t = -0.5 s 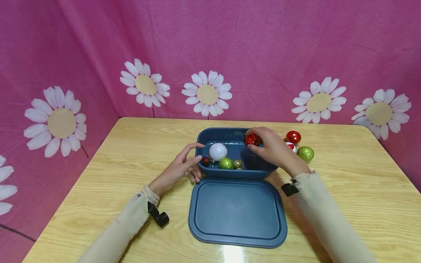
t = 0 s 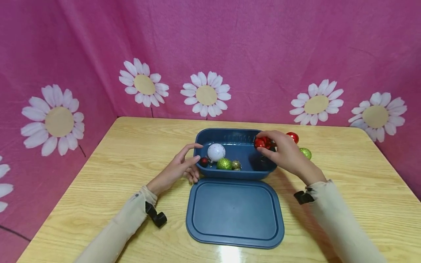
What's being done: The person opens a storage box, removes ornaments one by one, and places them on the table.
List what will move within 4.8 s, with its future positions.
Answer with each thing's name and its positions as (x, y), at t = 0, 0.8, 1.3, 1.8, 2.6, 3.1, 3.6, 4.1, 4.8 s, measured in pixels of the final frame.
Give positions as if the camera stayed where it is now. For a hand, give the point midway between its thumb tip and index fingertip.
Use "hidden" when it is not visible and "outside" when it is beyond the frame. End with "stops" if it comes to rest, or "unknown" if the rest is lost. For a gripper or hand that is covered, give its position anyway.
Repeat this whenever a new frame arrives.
shiny red bauble: (262, 143) (300, 131) (309, 139) (304, 142) (303, 146) stops
right hand: (258, 144) (295, 130) (306, 135) (302, 137) (305, 136) (303, 133) (291, 133) (269, 138) (232, 144)

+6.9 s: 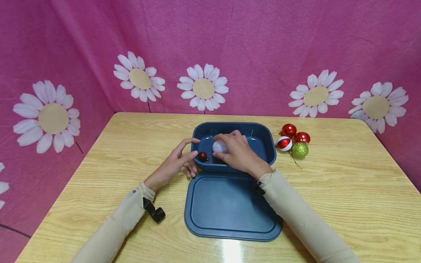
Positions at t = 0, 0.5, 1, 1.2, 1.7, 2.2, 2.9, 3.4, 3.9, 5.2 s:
white bauble: (220, 148) (220, 147) (233, 140) (245, 136) (267, 136) (286, 141) (285, 150) (283, 154) stops
right hand: (216, 147) (216, 146) (228, 140) (240, 136) (261, 136) (279, 139) (279, 150) (277, 152) (278, 148) (249, 147)

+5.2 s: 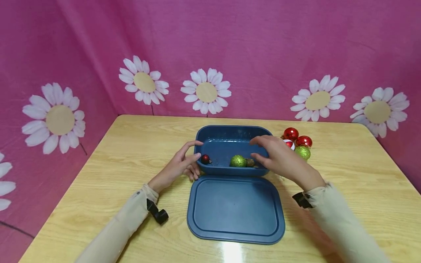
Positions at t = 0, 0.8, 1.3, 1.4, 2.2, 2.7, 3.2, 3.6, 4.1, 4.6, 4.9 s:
green glitter bauble: (238, 161) (237, 162) (238, 162) (237, 162) (242, 155) (249, 149) (264, 153) (282, 150) (303, 153) (304, 160) (302, 162)
right hand: (251, 150) (236, 159) (237, 158) (238, 156) (242, 152) (249, 148) (264, 151) (281, 148) (301, 149) (302, 157) (301, 160)

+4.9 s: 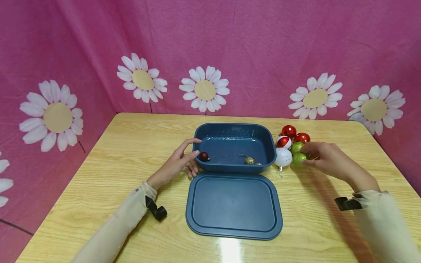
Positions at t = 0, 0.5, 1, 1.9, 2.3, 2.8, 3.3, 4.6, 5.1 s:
green glitter bauble: (300, 159) (299, 162) (297, 163) (302, 169) stops
small gold bauble: (249, 161) (249, 161) (249, 161) (249, 161) (249, 161) hidden hidden (258, 139) (288, 146)
right hand: (298, 157) (296, 160) (294, 161) (292, 158) (275, 153) (246, 155) (241, 163) (253, 139) (281, 145)

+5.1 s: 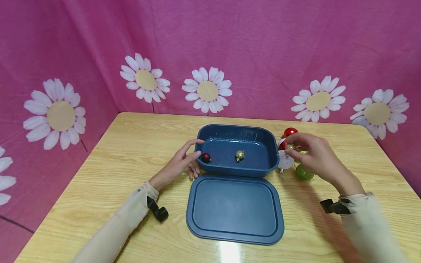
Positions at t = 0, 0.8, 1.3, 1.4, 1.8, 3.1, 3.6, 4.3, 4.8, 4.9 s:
small gold bauble: (290, 148) (319, 141) (324, 150) (323, 151) (320, 154) (317, 155) stops
right hand: (283, 147) (314, 140) (318, 147) (317, 148) (316, 151) (316, 142) (300, 141) (254, 143) (240, 155) (241, 155)

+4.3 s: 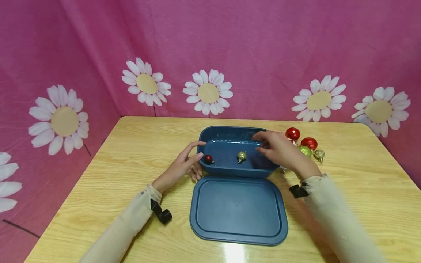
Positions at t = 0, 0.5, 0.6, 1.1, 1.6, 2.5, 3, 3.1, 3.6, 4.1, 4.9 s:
small gold bauble: (241, 156) (242, 156) (243, 157) (242, 157) (243, 154) (257, 151) (271, 151) (274, 151) (303, 145) (328, 146) (315, 160)
right hand: (255, 144) (242, 156) (242, 156) (242, 156) (242, 154) (255, 151) (268, 151) (271, 151) (300, 145) (324, 144) (314, 158)

